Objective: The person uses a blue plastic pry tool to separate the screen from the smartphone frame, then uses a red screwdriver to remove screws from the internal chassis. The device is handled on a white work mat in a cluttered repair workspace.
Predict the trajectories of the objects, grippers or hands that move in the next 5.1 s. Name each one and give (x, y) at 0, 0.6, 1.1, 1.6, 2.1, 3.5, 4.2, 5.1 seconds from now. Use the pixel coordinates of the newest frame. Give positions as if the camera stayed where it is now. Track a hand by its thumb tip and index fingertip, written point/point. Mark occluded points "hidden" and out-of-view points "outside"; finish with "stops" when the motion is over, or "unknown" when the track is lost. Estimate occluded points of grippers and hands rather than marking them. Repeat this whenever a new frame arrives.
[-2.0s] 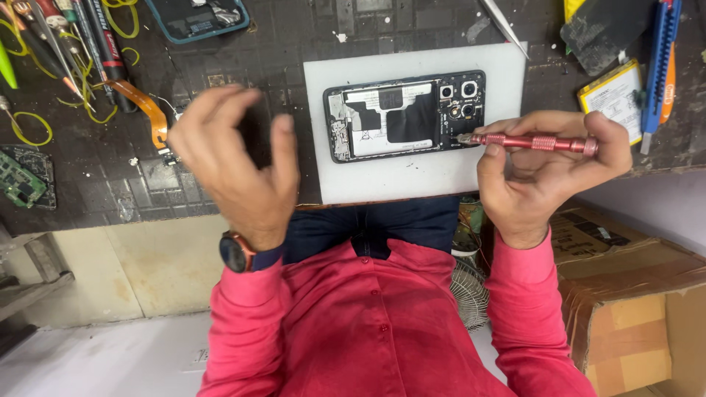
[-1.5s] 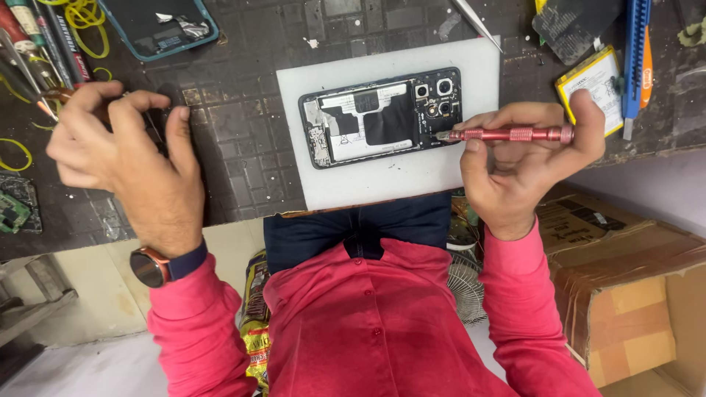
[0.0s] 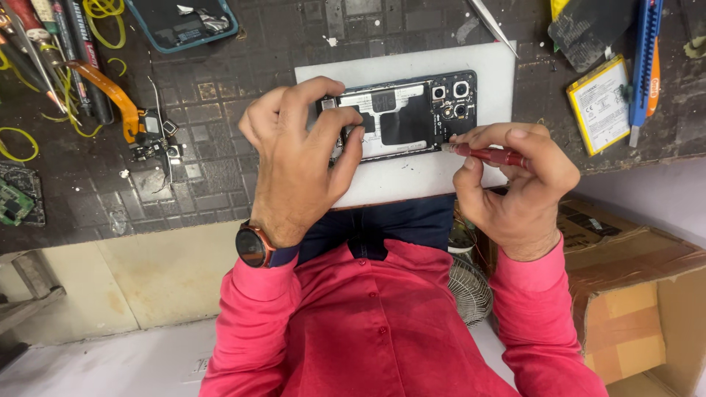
red precision screwdriver: (494, 157) (462, 147) (474, 152) (491, 151) (489, 168) (487, 156) (465, 154) (483, 157)
left hand: (357, 135)/(354, 125) (356, 133)/(354, 117) (375, 149)/(336, 81) (383, 171)/(351, 88) stops
right hand: (473, 148)/(518, 132) (452, 148)/(475, 130) (464, 153)/(497, 147) (466, 142)/(514, 159) (471, 162)/(496, 145) (487, 157)/(485, 126) (479, 159)/(491, 140) (486, 158)/(502, 143)

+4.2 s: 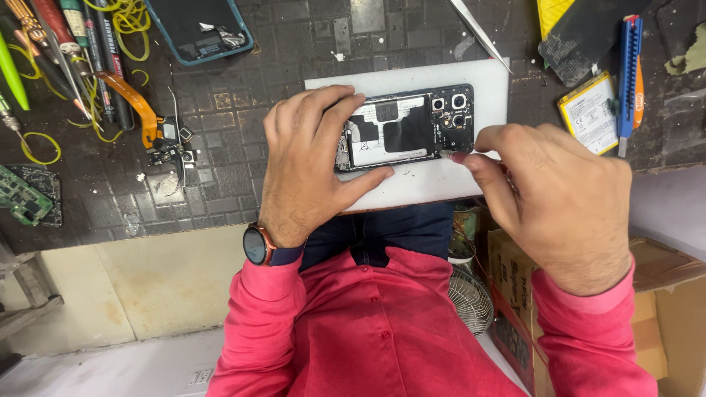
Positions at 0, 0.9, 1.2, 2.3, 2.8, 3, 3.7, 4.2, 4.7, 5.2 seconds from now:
red precision screwdriver: (463, 158) (479, 159) (500, 166) (507, 133) (499, 133) (483, 127) (475, 119) (488, 114) (484, 118) (483, 121)
left hand: (388, 174)/(359, 100) (388, 174)/(359, 102) (395, 179)/(371, 108) (373, 37)/(384, 16) (390, 88)/(387, 76) (389, 94)/(388, 86) (389, 99)/(389, 92) (386, 99)/(386, 90) (398, 113)/(391, 97) (406, 181)/(410, 84)
right hand: (475, 161)/(486, 144) (482, 161)/(496, 146) (502, 167)/(519, 151) (477, 120)/(552, 120) (465, 118)/(539, 112) (459, 118)/(511, 98) (470, 113)/(502, 91) (490, 114)/(506, 104) (493, 115)/(499, 96) (477, 135)/(476, 104)

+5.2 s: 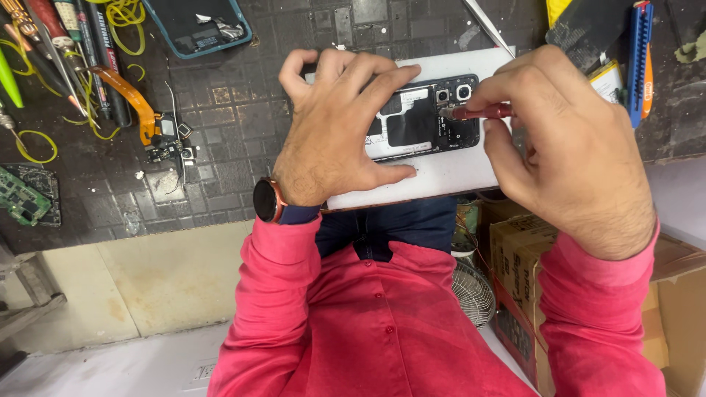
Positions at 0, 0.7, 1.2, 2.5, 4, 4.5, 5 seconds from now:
red precision screwdriver: (490, 111) (478, 114) (479, 119) (478, 123) (534, 105) (494, 114) (503, 116)
opened black smartphone: (403, 118) (405, 130) (405, 132) (402, 127) hidden (407, 126) (404, 128)
left hand: (409, 174)/(413, 74) (412, 175)/(412, 87) stops
right hand: (483, 126)/(483, 93) (467, 125)/(473, 82) (470, 134)/(480, 101) (477, 132)/(484, 95) (498, 101)/(582, 83) (477, 114)/(524, 91) (483, 118)/(510, 91)

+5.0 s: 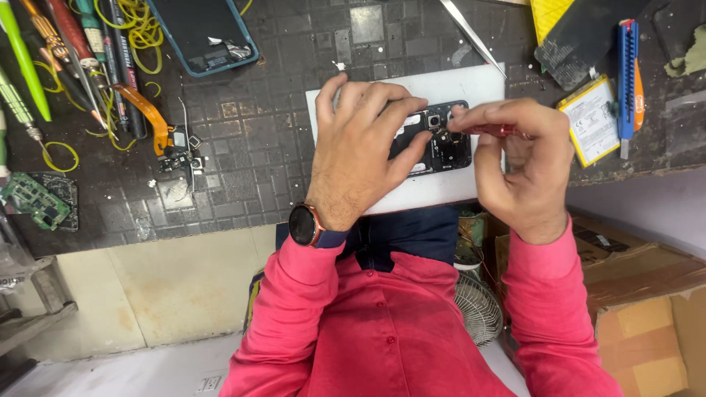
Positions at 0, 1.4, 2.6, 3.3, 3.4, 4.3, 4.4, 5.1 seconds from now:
red precision screwdriver: (491, 129) (478, 127) (488, 132) (515, 111) (512, 112) (536, 127) (532, 130) (496, 121)
left hand: (425, 138)/(420, 102) (424, 139)/(420, 106) (425, 141)/(421, 105) (431, 135)/(426, 111) (432, 131)/(427, 112) (377, 63)/(384, 42) (376, 62)/(381, 52) (421, 147)/(407, 94)
right hand: (474, 131)/(494, 105) (503, 135)/(492, 111) (498, 142)/(489, 110) (514, 109)/(534, 92) (515, 108)/(537, 90) (515, 134)/(584, 108) (511, 130)/(573, 115) (502, 122)/(510, 95)

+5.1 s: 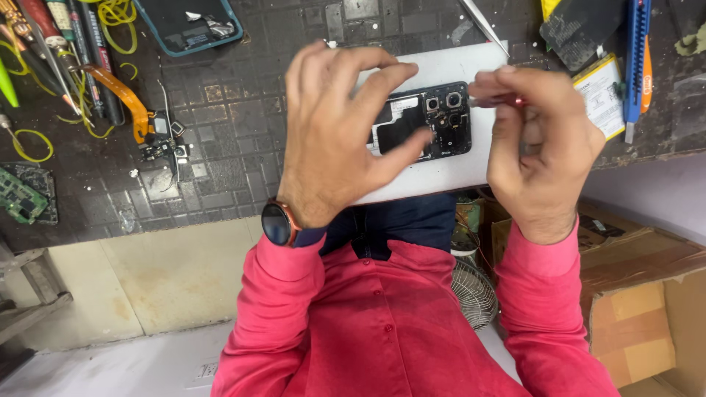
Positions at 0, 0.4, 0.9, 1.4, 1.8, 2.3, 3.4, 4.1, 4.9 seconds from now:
red precision screwdriver: (502, 100) (530, 94) (519, 108) (524, 100) (527, 96) (524, 100) (571, 73) (547, 83) (519, 86)
left hand: (420, 130)/(404, 71) (409, 171)/(387, 92) (410, 172)/(388, 94) (409, 171)/(387, 93) (410, 172)/(387, 93) (409, 172)/(388, 93) (411, 101)/(414, 88) (367, 28)/(364, 21) (364, 29)/(365, 23)
right hand: (508, 102)/(519, 72) (528, 97)/(573, 79) (535, 96)/(544, 93) (519, 110)/(544, 81) (524, 102)/(543, 77) (517, 112)/(529, 80) (576, 70)/(608, 56) (536, 72)/(596, 62) (502, 79)/(559, 56)

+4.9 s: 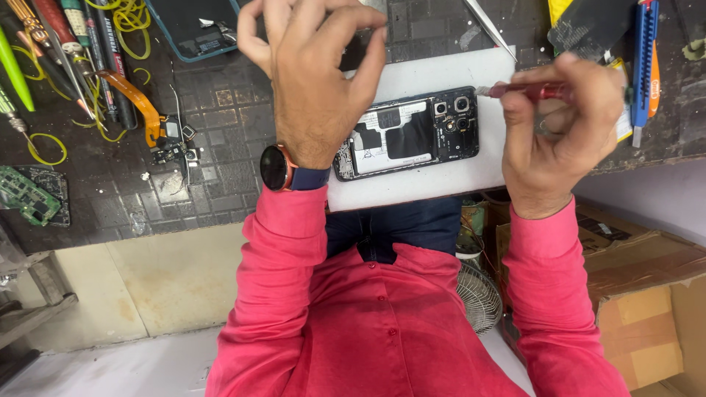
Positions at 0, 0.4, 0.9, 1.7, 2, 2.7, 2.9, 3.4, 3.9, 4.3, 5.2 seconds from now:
red precision screwdriver: (527, 90) (532, 85) (535, 89) (541, 86) (521, 84) (501, 90) (504, 85) (502, 83) (500, 87) (528, 81) (510, 98)
left hand: (374, 33)/(376, 28) (400, 57)/(403, 54) (402, 78)/(407, 71) (405, 88)/(412, 83) (405, 91)/(410, 87) (410, 98)/(411, 90) (411, 100)/(411, 90) (411, 95)/(410, 88) (411, 96)/(413, 88) (425, 155)/(425, 96) (426, 178)/(428, 98)
right hand: (510, 83)/(567, 61) (527, 79)/(559, 49) (522, 79)/(545, 50) (545, 77)/(596, 22) (513, 80)/(539, 74) (536, 86)/(527, 82) (529, 87)/(526, 77) (517, 82)/(505, 73) (528, 92)/(513, 76) (533, 86)/(533, 62) (527, 97)/(526, 70)

